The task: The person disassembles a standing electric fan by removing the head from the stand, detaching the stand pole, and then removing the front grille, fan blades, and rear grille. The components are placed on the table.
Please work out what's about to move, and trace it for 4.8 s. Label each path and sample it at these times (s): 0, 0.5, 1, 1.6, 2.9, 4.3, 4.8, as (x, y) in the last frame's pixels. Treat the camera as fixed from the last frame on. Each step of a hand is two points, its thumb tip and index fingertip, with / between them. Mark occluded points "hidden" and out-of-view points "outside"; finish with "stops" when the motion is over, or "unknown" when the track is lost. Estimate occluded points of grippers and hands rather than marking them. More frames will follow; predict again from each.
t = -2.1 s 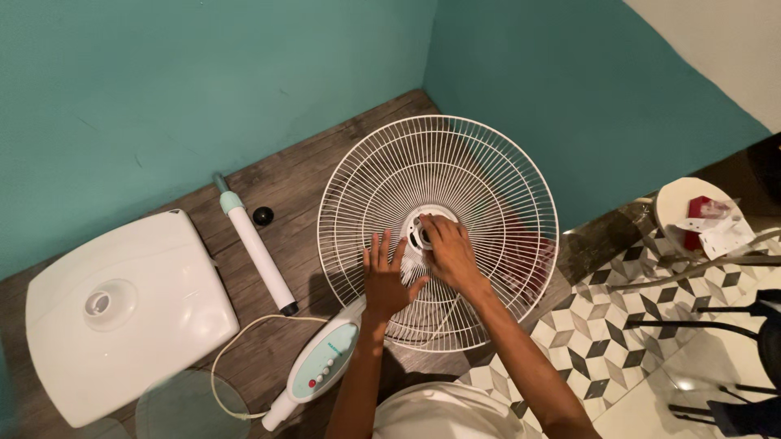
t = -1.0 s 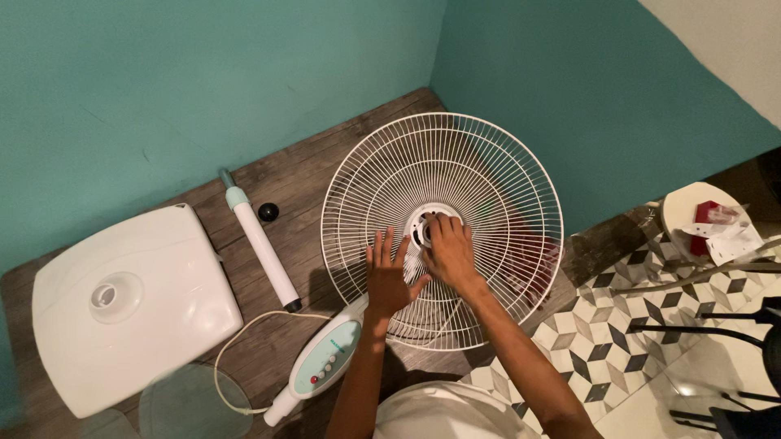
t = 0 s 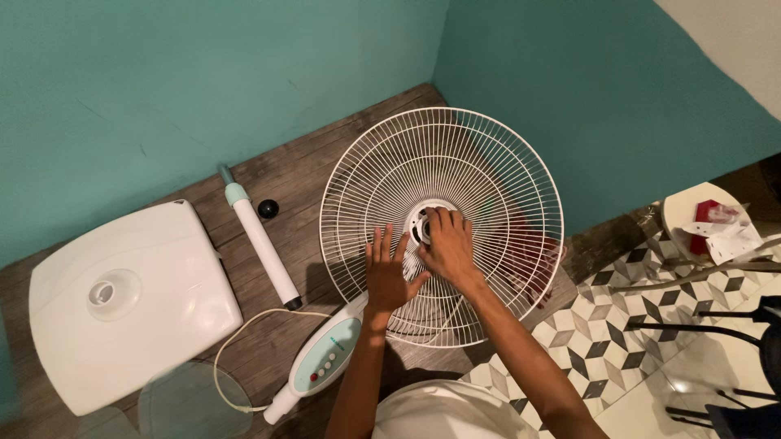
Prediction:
right hand: (425, 247)/(431, 209) (416, 242)/(439, 208) (426, 255)/(417, 212) (424, 247)/(426, 207) (420, 246)/(427, 208) (430, 251)/(411, 217) (412, 238)/(433, 205)

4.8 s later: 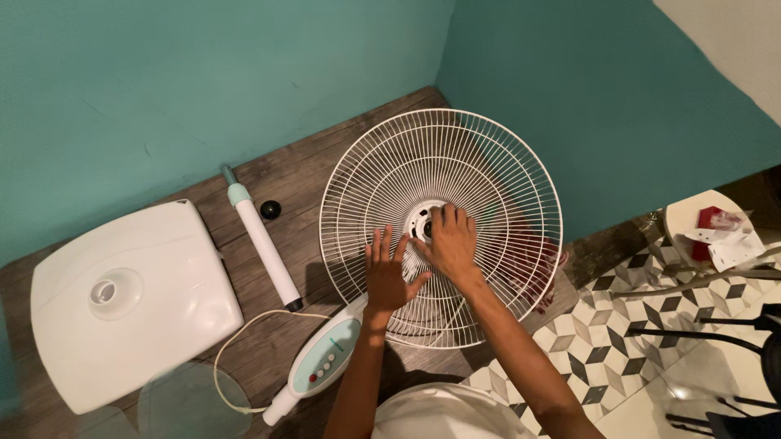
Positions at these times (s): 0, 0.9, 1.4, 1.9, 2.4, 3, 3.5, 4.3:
white plastic ring nut: (431, 228) (428, 229) (429, 228) (425, 226) (417, 228) (410, 222) (393, 226) (359, 238)
white wire rear fan grille: (438, 228) (439, 227) (439, 229) (436, 225) (437, 226) (432, 224) (430, 219) (401, 191)
fan motor head with teal control panel: (334, 344) (334, 344) (334, 344) (334, 344) (334, 344) (334, 344) (328, 341) (325, 329)
left hand: (431, 273)/(404, 234) (431, 272)/(404, 233) (432, 273)/(404, 234) (422, 264)/(404, 232) (407, 243)/(405, 235) (399, 232)/(401, 235) (384, 238)/(383, 236) (353, 249)/(355, 257)
right hand: (415, 243)/(436, 210) (424, 256)/(423, 208) (421, 248)/(427, 211) (426, 254)/(421, 209) (416, 249)/(412, 208) (419, 254)/(431, 203) (415, 261)/(422, 221) (398, 251)/(390, 213)

